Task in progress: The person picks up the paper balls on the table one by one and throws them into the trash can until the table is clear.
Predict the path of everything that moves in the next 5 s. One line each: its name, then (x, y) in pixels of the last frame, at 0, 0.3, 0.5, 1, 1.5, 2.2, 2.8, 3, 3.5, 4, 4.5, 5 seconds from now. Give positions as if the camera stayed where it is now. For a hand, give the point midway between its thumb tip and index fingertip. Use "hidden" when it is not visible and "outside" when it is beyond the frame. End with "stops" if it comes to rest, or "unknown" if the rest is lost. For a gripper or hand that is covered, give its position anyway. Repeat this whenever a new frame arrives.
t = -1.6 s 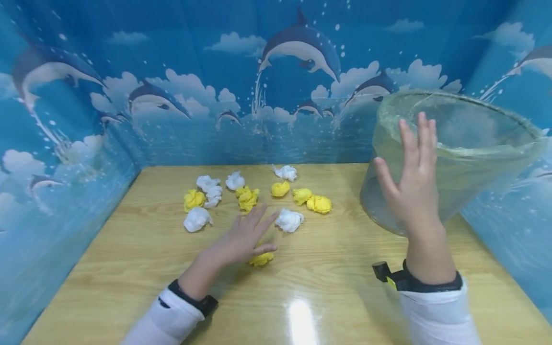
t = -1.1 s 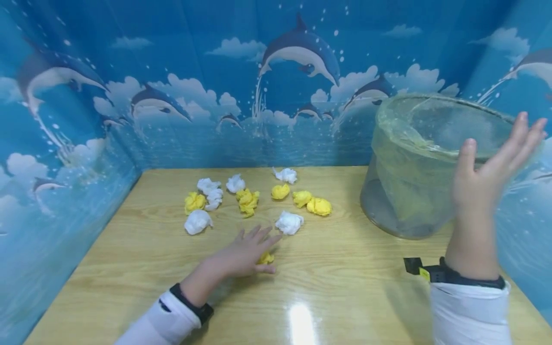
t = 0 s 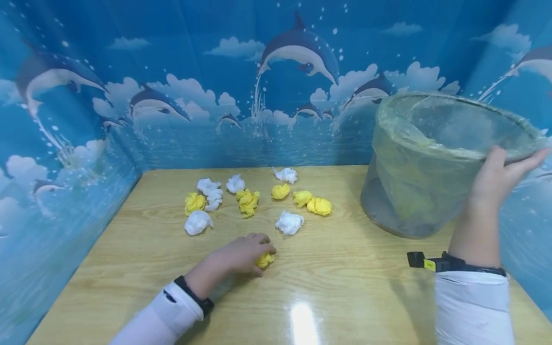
crumpled yellow paper ball: (264, 259) (263, 258) (263, 258) (264, 256) (263, 255) (263, 253) (268, 241) (272, 228) (289, 190) (328, 146) (365, 111) (401, 87)
left hand: (268, 263) (267, 262) (266, 263) (265, 261) (264, 261) (263, 259) (271, 244) (274, 230) (294, 193) (336, 147) (376, 108) (409, 84)
right hand: (528, 149) (525, 152) (525, 154) (523, 154) (515, 151) stops

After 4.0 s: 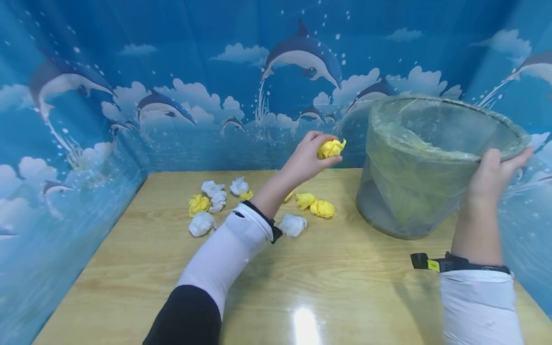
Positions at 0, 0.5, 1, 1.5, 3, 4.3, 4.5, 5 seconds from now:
crumpled yellow paper ball: (330, 149) (367, 114) (403, 90) (432, 111) (380, 200) stops
left hand: (339, 149) (378, 111) (411, 88) (440, 111) (432, 110) (366, 101) (341, 105) (291, 133)

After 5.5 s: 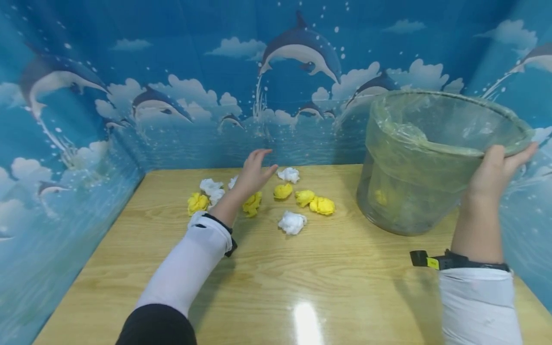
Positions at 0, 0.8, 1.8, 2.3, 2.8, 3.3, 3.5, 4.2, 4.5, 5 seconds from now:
left hand: (274, 158) (296, 198) (301, 225) stops

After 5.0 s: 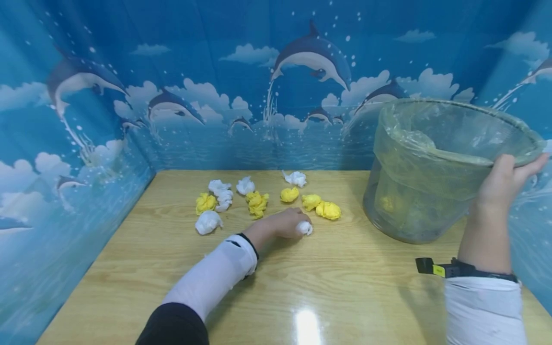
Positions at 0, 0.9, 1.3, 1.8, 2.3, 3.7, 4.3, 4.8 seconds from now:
crumpled white paper ball: (304, 227) (310, 200) (314, 185) (329, 163) (344, 139) (434, 96) (444, 104) (447, 108)
left hand: (305, 230) (313, 202) (318, 186) (334, 162) (349, 135) (438, 94) (451, 102) (453, 104)

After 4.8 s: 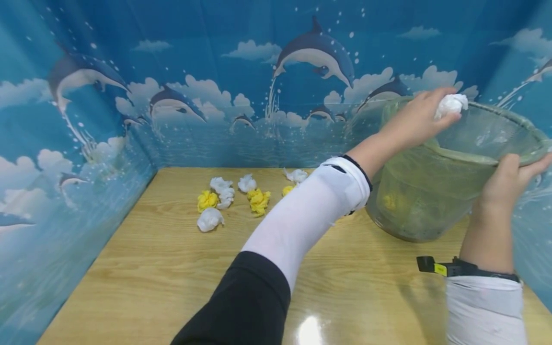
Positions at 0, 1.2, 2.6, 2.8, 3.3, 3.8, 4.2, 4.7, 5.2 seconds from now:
crumpled white paper ball: (451, 106) (421, 204) stops
left hand: (458, 102) (418, 93) (325, 145) (319, 151) (320, 168) (323, 179) (324, 185) (322, 191) (322, 196)

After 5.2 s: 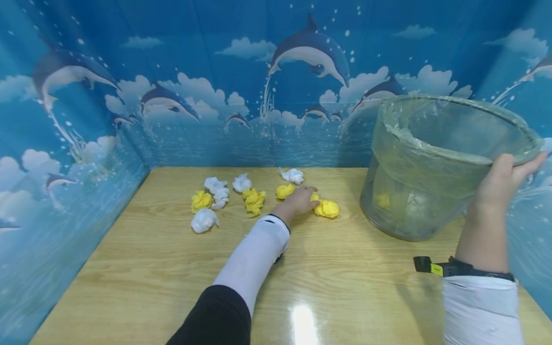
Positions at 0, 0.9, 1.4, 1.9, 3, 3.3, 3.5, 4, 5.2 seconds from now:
small crumpled yellow paper ball: (315, 197) (314, 199) (314, 198) (312, 192) (324, 173) (330, 166) (334, 156) (343, 126) (406, 93)
left hand: (317, 196) (317, 201) (317, 199) (316, 193) (331, 171) (337, 163) (341, 152) (350, 120) (418, 88)

